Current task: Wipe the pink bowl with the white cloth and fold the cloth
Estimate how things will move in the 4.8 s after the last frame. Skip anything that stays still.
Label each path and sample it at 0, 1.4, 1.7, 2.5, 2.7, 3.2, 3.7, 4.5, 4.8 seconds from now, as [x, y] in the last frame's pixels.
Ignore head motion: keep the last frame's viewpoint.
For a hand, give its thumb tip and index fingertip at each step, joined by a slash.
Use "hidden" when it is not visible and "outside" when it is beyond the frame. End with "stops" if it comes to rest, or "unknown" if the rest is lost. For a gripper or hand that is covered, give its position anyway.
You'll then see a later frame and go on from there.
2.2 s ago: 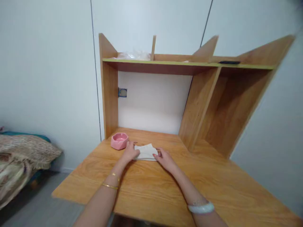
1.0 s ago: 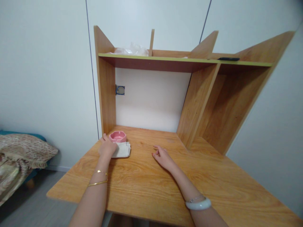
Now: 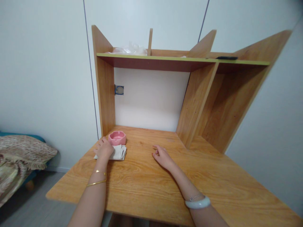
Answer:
left hand: [108, 144]/[105, 139] [146, 155]/[145, 149] stops

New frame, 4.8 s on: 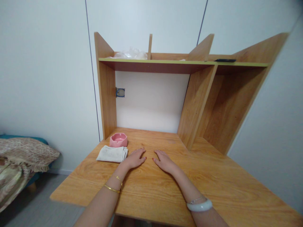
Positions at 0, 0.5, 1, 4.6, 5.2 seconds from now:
pink bowl: [119, 139] [119, 139] [119, 139] [141, 142] [143, 144]
right hand: [153, 159]/[154, 152] [154, 159]/[154, 152] [154, 159]/[154, 151] [155, 151]/[154, 146] [155, 149]/[153, 144]

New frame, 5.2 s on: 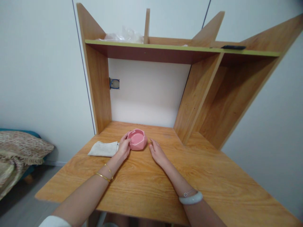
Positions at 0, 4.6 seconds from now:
right hand: [150, 145]/[148, 140] [140, 152]/[146, 138]

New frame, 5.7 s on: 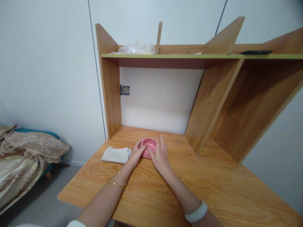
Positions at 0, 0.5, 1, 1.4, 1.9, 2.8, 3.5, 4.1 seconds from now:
pink bowl: [148, 148] [150, 147] [151, 150] [150, 149] [153, 151] [157, 153] [158, 154] [158, 151]
white cloth: [116, 155] [132, 147] [149, 138] [202, 135] [171, 151] [173, 157] stops
left hand: [147, 146]/[145, 139] [140, 146]/[141, 148] [147, 145]/[146, 140] [147, 147]/[147, 143] [151, 149]/[149, 142] [158, 156]/[155, 142] [160, 156]/[151, 141] [160, 160]/[153, 141]

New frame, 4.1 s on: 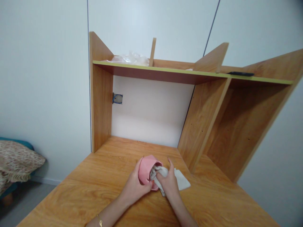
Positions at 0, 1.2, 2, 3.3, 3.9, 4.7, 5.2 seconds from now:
pink bowl: [149, 171] [151, 170] [153, 166] [151, 166] [149, 178] [152, 168] [150, 177]
left hand: [150, 183]/[144, 158] [152, 187]/[146, 164] [155, 185]/[143, 158] [153, 181]/[146, 162] stops

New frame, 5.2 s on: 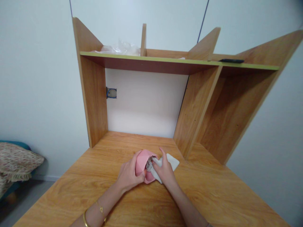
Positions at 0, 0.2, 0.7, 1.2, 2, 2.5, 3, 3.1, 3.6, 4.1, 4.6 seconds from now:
pink bowl: [146, 165] [145, 162] [146, 159] [145, 164] [146, 163] [149, 156] [146, 162] [146, 164] [149, 157] [146, 161] [146, 162]
left hand: [145, 172]/[141, 151] [143, 163]/[137, 148] [145, 169]/[139, 150] [142, 167]/[139, 150] [145, 173]/[139, 148] [149, 169]/[139, 148] [145, 173]/[140, 150] [144, 173]/[140, 151] [147, 168]/[137, 148] [145, 172]/[140, 149] [143, 164]/[136, 147]

